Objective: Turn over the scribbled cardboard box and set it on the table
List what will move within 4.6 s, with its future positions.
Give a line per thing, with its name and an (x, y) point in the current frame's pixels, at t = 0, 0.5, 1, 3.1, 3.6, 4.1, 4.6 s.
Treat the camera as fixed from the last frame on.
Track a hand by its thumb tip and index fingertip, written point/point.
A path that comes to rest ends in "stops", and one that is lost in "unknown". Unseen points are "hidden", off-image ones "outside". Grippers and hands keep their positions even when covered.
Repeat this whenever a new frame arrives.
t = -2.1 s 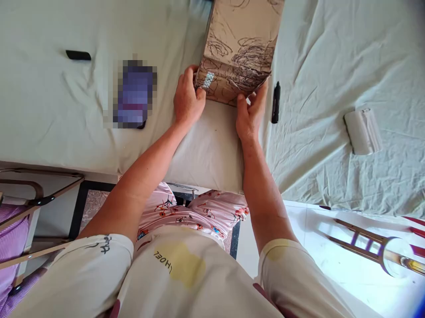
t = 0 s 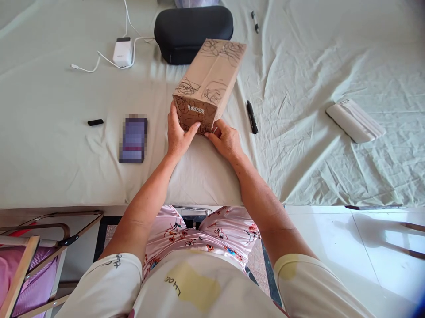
scribbled cardboard box: (208, 84) (212, 84) (208, 82) (205, 82) (205, 98) (205, 88) (206, 92)
left hand: (198, 123)/(174, 99) (213, 132)/(169, 96) (212, 128)/(169, 94) unknown
right hand: (205, 132)/(213, 132) (202, 132)/(212, 137) (215, 125)/(228, 102) (230, 117)/(248, 87) (235, 115)/(235, 99) (203, 135)/(199, 115) (237, 112)/(244, 92)

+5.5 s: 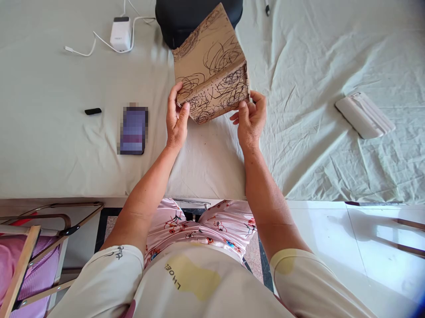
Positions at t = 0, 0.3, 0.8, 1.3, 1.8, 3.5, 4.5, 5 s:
scribbled cardboard box: (211, 66) (214, 64) (220, 62) (216, 63) (210, 65) (207, 84) (210, 80) (212, 86)
right hand: (243, 103)/(241, 90) (235, 105)/(250, 81) (215, 115)/(224, 96) (221, 112)/(227, 93) (230, 112)/(234, 93) (227, 116)/(223, 115) (231, 106)/(234, 97) (237, 105)/(243, 97)

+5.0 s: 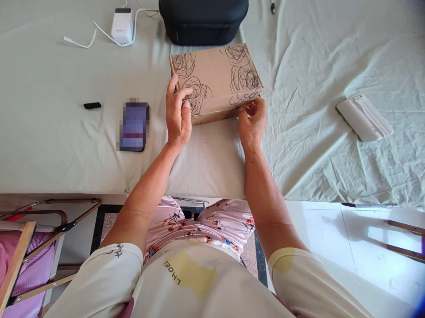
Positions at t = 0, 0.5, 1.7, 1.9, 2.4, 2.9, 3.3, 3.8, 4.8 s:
scribbled cardboard box: (216, 83) (198, 83) (208, 73) (211, 74) (213, 72) (216, 72) (226, 76) (228, 75) (229, 52)
left hand: (184, 104)/(192, 93) (197, 102)/(194, 87) (200, 105)/(206, 101) (193, 102)/(199, 97) (195, 112)/(185, 105) (192, 105)/(185, 107) (207, 111)/(185, 89) (205, 111)/(185, 93) (192, 103)/(187, 102)
right hand: (240, 104)/(246, 96) (217, 118)/(219, 123) (239, 103)/(246, 84) (238, 103)/(244, 90) (227, 118)/(229, 114) (227, 110)/(231, 111) (228, 113)/(240, 107) (234, 111)/(241, 104) (237, 99)/(235, 101)

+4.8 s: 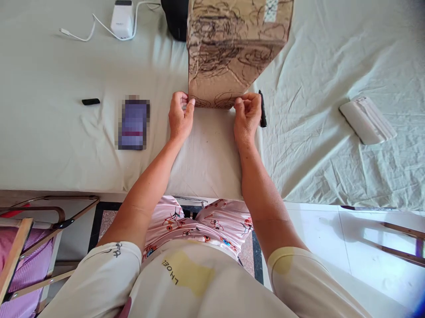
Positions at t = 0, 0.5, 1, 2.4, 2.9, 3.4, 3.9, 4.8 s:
scribbled cardboard box: (232, 49) (228, 54) (214, 83) (218, 75) (224, 81) (226, 76) (234, 73) (231, 65)
left hand: (193, 101)/(188, 100) (194, 102)/(186, 91) (194, 103)/(178, 76) (215, 115)/(203, 91) (198, 106)/(202, 93) (192, 116)/(186, 97) (187, 101)/(181, 85) (208, 103)/(215, 78)
right hand: (240, 98)/(237, 100) (241, 105)/(246, 95) (230, 119)/(233, 98) (228, 114)/(218, 100) (257, 100)/(263, 83) unknown

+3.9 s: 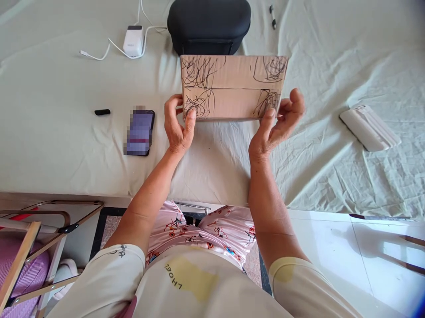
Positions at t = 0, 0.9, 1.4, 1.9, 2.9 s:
scribbled cardboard box: (232, 87) (230, 80) (220, 82) stops
thick black marker: (262, 118) (262, 118) (262, 109) (268, 110) (279, 104)
left hand: (190, 112)/(184, 97) (209, 113)/(215, 91) (207, 116)/(202, 88) (198, 108)/(198, 86) (201, 105)/(198, 80)
right hand: (271, 111)/(287, 91) (218, 115)/(215, 92) (250, 119)/(263, 97) (259, 116)/(262, 106) (272, 119)/(270, 109)

